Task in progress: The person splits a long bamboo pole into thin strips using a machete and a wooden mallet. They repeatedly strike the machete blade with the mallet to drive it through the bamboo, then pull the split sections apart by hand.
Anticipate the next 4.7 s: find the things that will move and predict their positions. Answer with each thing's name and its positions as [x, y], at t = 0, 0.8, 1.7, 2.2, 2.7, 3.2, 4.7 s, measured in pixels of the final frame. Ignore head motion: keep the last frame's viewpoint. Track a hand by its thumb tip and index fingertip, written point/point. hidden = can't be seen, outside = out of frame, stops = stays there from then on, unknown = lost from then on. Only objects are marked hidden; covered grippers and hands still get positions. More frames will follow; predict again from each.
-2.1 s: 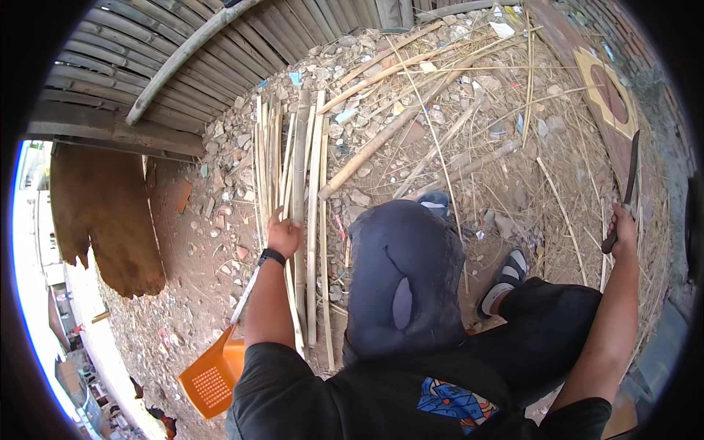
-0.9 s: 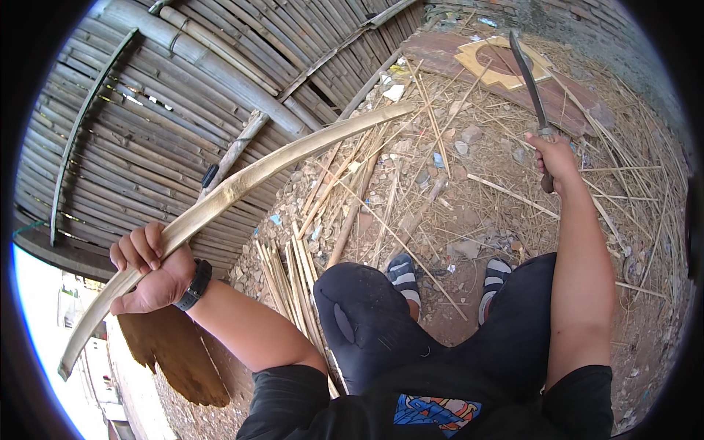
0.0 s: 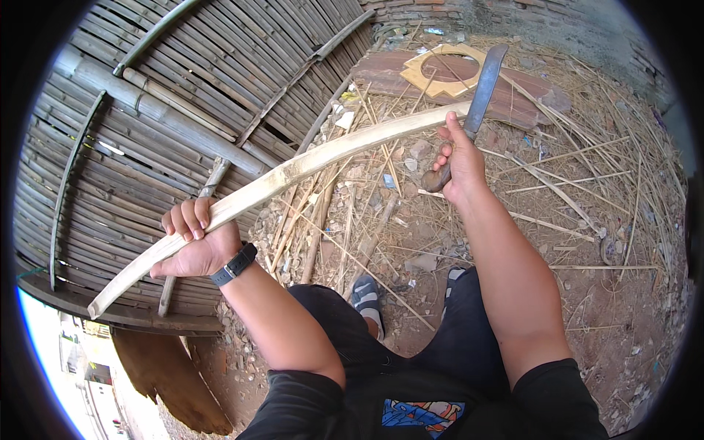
machete with wooden handle: [473, 121] [514, 72] hidden hidden outside outside [284, 13]
long flat bamboo slat: [280, 178] [451, 133] [366, 74] [358, 54] [359, 85] [365, 85] [293, 77]
left hand: [147, 276]/[173, 233] [404, 181]/[388, 158] [381, 107]/[380, 100] [384, 91]/[380, 83] [385, 113]/[384, 106] [390, 114]/[389, 108] [316, 124]/[307, 105]
right hand: [446, 117]/[446, 137] [475, 107]/[486, 120] outside unknown

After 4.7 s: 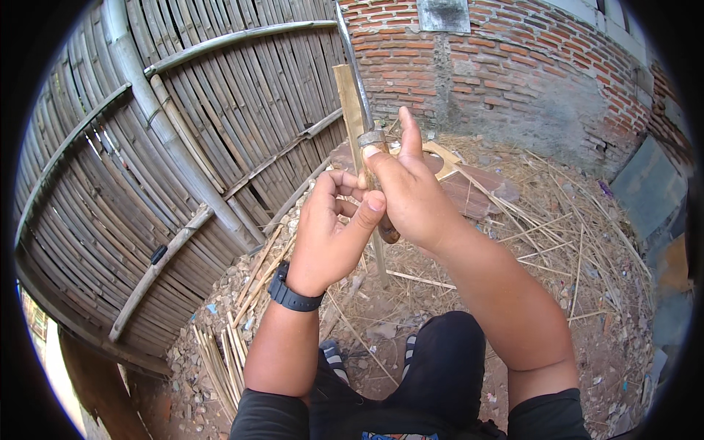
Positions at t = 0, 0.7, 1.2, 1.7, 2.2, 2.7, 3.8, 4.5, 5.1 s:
machete with wooden handle: [368, 123] [304, 129] [263, 159] [258, 169] [255, 171] [207, 159] [194, 207] [155, 235] hidden
long flat bamboo slat: [361, 165] [350, 185] [339, 185] [337, 190] [337, 190] [335, 209] [349, 239] [266, 227] hidden
left hand: [378, 198]/[356, 184] [313, 189]/[288, 171] [256, 212]/[253, 193] [251, 220]/[247, 193] [247, 222]/[244, 197] [188, 207]/[203, 210] [197, 172]/[206, 173] [146, 208]/[153, 202] unknown
right hand: [374, 146]/[407, 122] [350, 167]/[391, 137] [329, 184]/[345, 187] [326, 185]/[340, 187] [326, 187]/[338, 186] [458, 266]/[465, 260] [496, 288]/[499, 281] [285, 333]/[284, 325] [274, 351]/[266, 336]

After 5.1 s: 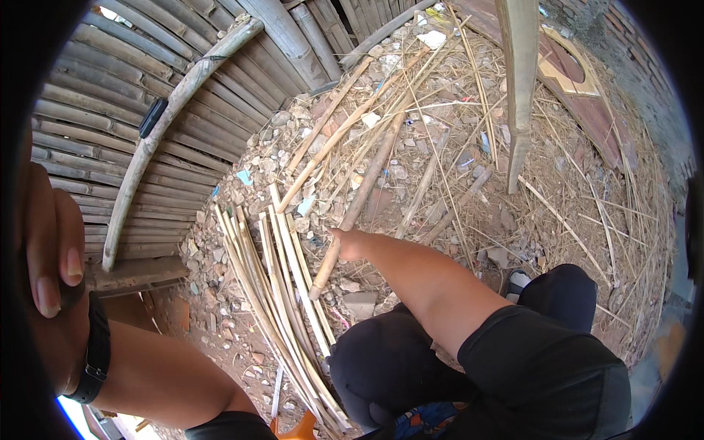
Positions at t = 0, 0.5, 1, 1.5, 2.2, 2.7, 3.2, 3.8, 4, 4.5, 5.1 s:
round wooden stick mallet: [367, 185] [364, 189] [358, 178] [480, 182] [620, 267] [669, 258] hidden [661, 122] [671, 132] hidden [671, 123]
right hand: [345, 255]/[331, 228] [341, 260]/[330, 240] [316, 224]/[329, 210] [478, 216]/[472, 175] [652, 345]/[656, 324] [651, 328]/[665, 306] [661, 225]/[659, 175] [630, 192]/[627, 183] [634, 187]/[635, 190] [636, 178]/[639, 188] [643, 186]/[643, 177]

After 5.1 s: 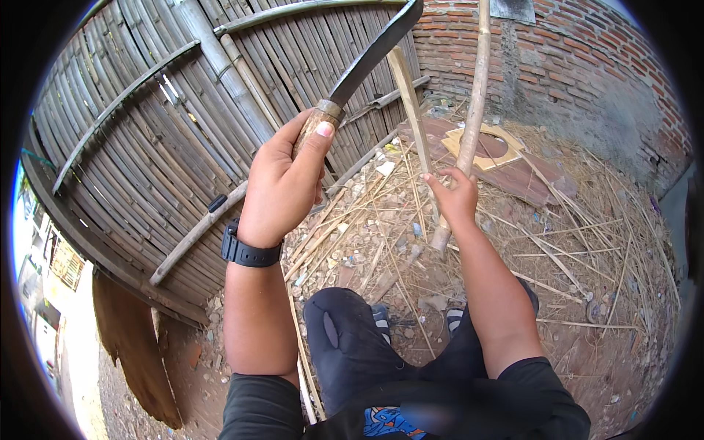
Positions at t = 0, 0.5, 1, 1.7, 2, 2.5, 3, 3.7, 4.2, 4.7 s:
machete with wooden handle: [345, 88] [361, 89] [355, 96] [342, 86] [352, 78] [327, 91] [326, 91] [325, 101] stops
long flat bamboo slat: [421, 148] [432, 151] [425, 156] [411, 154] [412, 155] [388, 168] stops
round wooden stick mallet: [472, 130] [465, 128] [457, 132] [527, 114] hidden [560, 101] [585, 99] [558, 119] [640, 108] [647, 113]
left hand: [329, 128]/[330, 123] [339, 130]/[344, 126] [332, 134]/[338, 130] [325, 129]/[327, 125] [325, 121]/[327, 120] [309, 125]/[314, 130] [312, 125]/[318, 130] [312, 131]/[316, 134] [311, 135]/[312, 136] [311, 139]/[314, 144]
right hand: [427, 179]/[443, 177] [434, 179]/[442, 173] [431, 180]/[437, 176] [517, 159]/[534, 127] unknown

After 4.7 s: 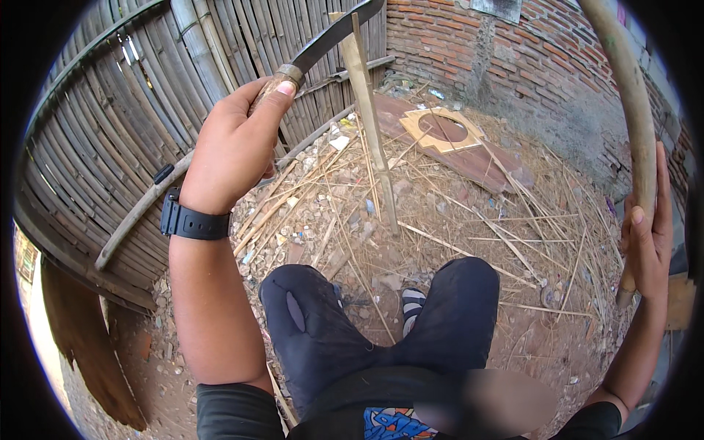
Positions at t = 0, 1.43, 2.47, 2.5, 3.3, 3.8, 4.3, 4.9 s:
machete with wooden handle: [311, 53] [347, 76] [351, 101] [348, 100] [359, 116] [365, 119] [355, 127] [378, 154]
long flat bamboo slat: [372, 130] [391, 132] [390, 130] [388, 130] [390, 132] [397, 135] [381, 133] [394, 133]
round wooden stick mallet: [640, 126] [664, 153] [485, 135] [484, 135] [473, 139] [622, 144] [458, 140] [447, 152]
left hand: [292, 86]/[288, 97] [327, 113]/[319, 112] [332, 134]/[322, 132] [331, 136]/[320, 134] [341, 152]/[330, 148] [348, 153]/[336, 144] [333, 163]/[322, 156] [360, 176]/[346, 169]
right hand: [628, 208]/[640, 153] [647, 179]/[661, 136] [548, 238]/[559, 194] [545, 242]/[554, 198] [539, 241]/[539, 214] [578, 175]/[588, 150] [522, 226]/[523, 200] [497, 213]/[497, 194]

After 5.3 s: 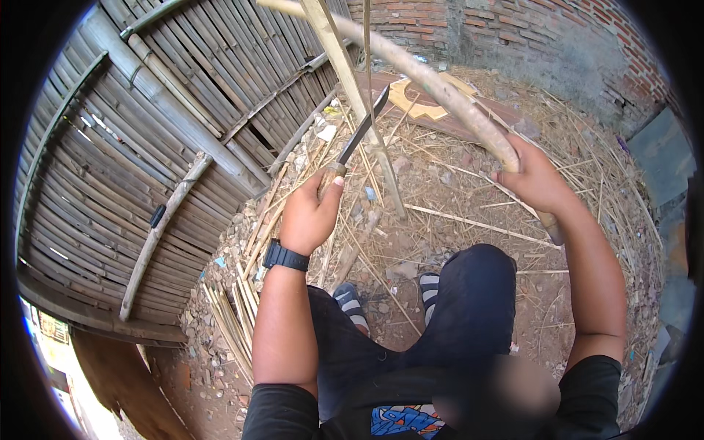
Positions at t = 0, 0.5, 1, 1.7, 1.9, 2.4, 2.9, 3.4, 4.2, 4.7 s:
machete with wooden handle: [354, 143] [357, 139] [364, 139] [357, 140] [364, 142] [379, 160] [386, 181] [383, 179] [385, 192] [392, 205]
long flat bamboo slat: [360, 112] [366, 115] [375, 115] [362, 112] [374, 122] [379, 117] [375, 126] [378, 130] [355, 122] [323, 114]
round wooden stick mallet: [445, 93] [415, 124] [495, 84] [448, 91] [506, 87] [418, 133] [417, 163] [440, 133] [473, 188] [464, 188]
left hand: [337, 183]/[323, 173] [347, 168]/[335, 164] [354, 171]/[343, 168] [347, 172]/[336, 170] [354, 177]/[343, 174] [370, 190]/[357, 185] [376, 199]/[366, 195] [378, 203]/[368, 201] [376, 215]/[377, 217] [404, 217]/[403, 217]
right hand: [495, 174]/[496, 145] [477, 187]/[474, 171] [480, 115]/[488, 95] [478, 147]/[478, 125] [488, 113]/[491, 92] [472, 184]/[470, 170] [462, 203]/[460, 192] [457, 186]/[459, 172] [478, 207]/[484, 196] [397, 219]/[401, 219]

